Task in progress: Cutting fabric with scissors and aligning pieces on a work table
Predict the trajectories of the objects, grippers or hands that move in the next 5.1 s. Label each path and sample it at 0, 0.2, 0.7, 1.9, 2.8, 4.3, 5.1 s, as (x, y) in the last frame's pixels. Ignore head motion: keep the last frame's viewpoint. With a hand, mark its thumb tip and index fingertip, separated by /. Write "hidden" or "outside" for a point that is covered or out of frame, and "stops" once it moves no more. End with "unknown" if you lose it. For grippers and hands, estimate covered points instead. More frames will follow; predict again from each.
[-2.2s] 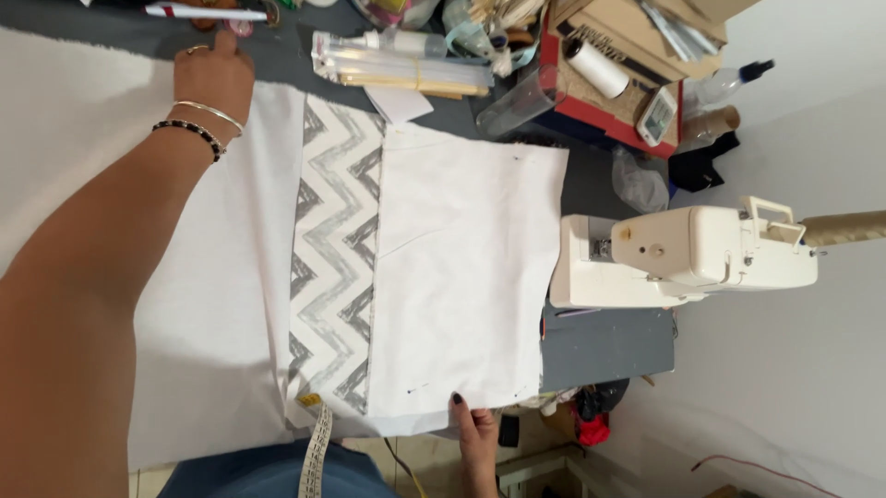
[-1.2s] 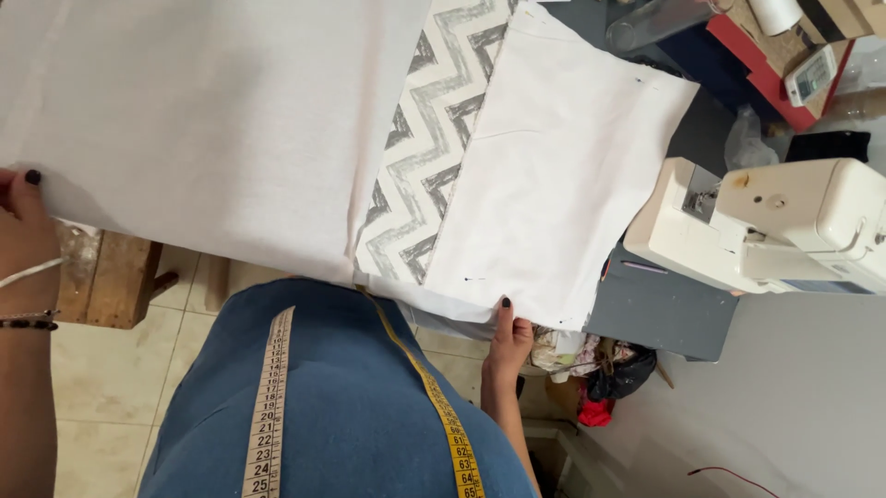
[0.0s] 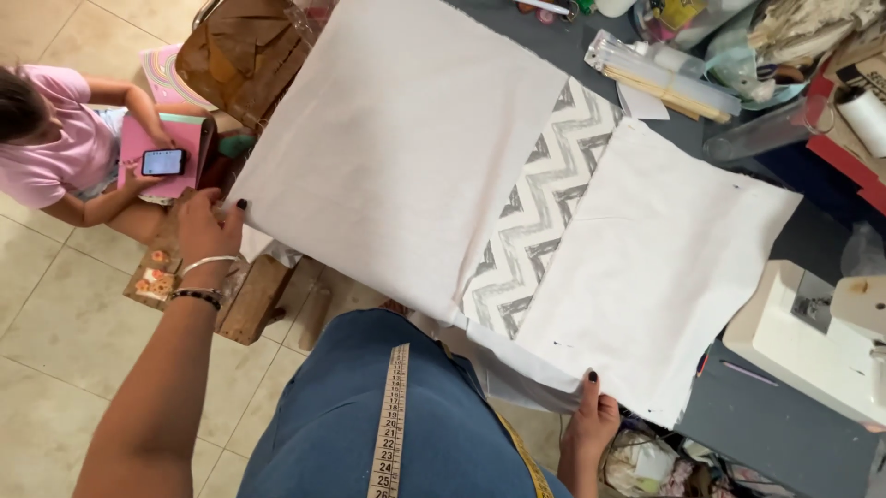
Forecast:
large white fabric sheet: (401, 159) (398, 165) (383, 165) (413, 182) (471, 157) (465, 168) (465, 168)
chevron fabric with pinned white panel: (623, 249) (614, 244) (610, 243) (592, 249) (612, 230) (669, 239) (712, 282)
left hand: (233, 205)/(221, 195) (221, 207)/(216, 207) (237, 218)/(231, 222) (310, 228)/(306, 207) (487, 325)/(510, 313) (617, 300)/(629, 263) (549, 296)/(558, 262)
right hand: (594, 376)/(587, 402) (592, 379)/(587, 404) (589, 376)/(590, 410) (579, 378)/(591, 395) (543, 325)/(583, 300) (640, 236)/(651, 207) (818, 289)/(833, 253)

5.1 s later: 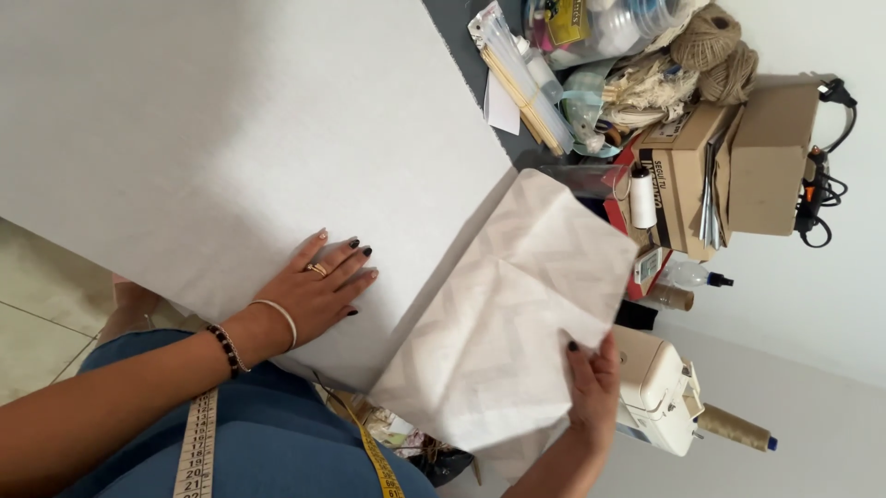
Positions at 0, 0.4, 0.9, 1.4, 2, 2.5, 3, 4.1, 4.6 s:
chevron fabric with pinned white panel: (505, 318) (514, 321) (423, 266) (421, 260) (423, 259) (409, 250) (411, 257) (436, 261) (440, 261)
left hand: (353, 308)/(373, 272) (352, 306)/(376, 271) (318, 204)/(326, 198) (282, 251)/(297, 193) (344, 297)/(338, 249) (310, 317)/(327, 263) (243, 274)/(241, 227) (289, 266)/(314, 232) (293, 259)/(309, 225)
right hand: (576, 347)/(593, 319) (588, 346)/(615, 313) (476, 288)/(484, 266) (447, 313)/(490, 303) (441, 267)/(455, 244) (522, 258)/(568, 248) (515, 263)/(537, 274) (489, 375)/(481, 381) (482, 377)/(479, 375)

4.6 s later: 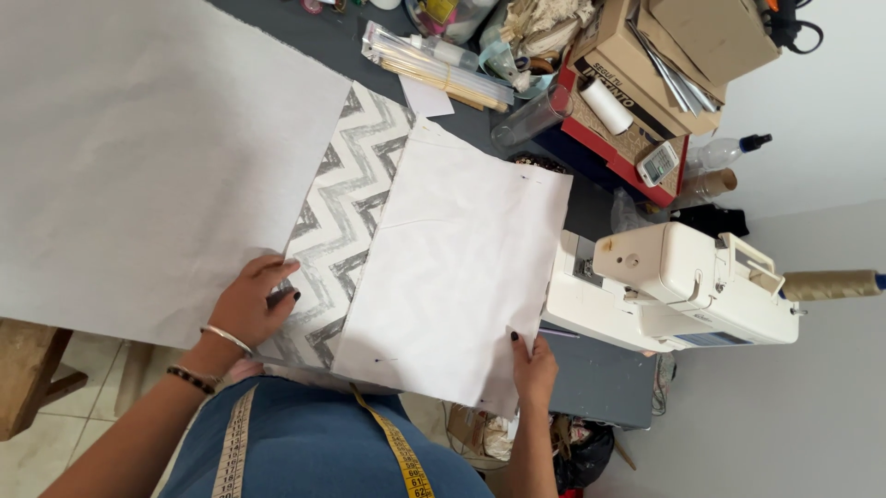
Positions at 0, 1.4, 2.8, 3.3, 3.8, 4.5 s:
chevron fabric with pinned white panel: (422, 249) (402, 243) (422, 256) (427, 256) (422, 259) (416, 246)
left hand: (293, 297)/(297, 266) (418, 245)/(421, 215) (320, 258)/(309, 211) (332, 265)/(317, 219) (472, 238)/(474, 239) (481, 274)/(476, 243)
right hand: (518, 336)/(520, 337) (429, 290)/(426, 272) (527, 337)/(521, 333) (532, 333)/(531, 328) (521, 335)/(532, 326) (515, 306)/(505, 291)

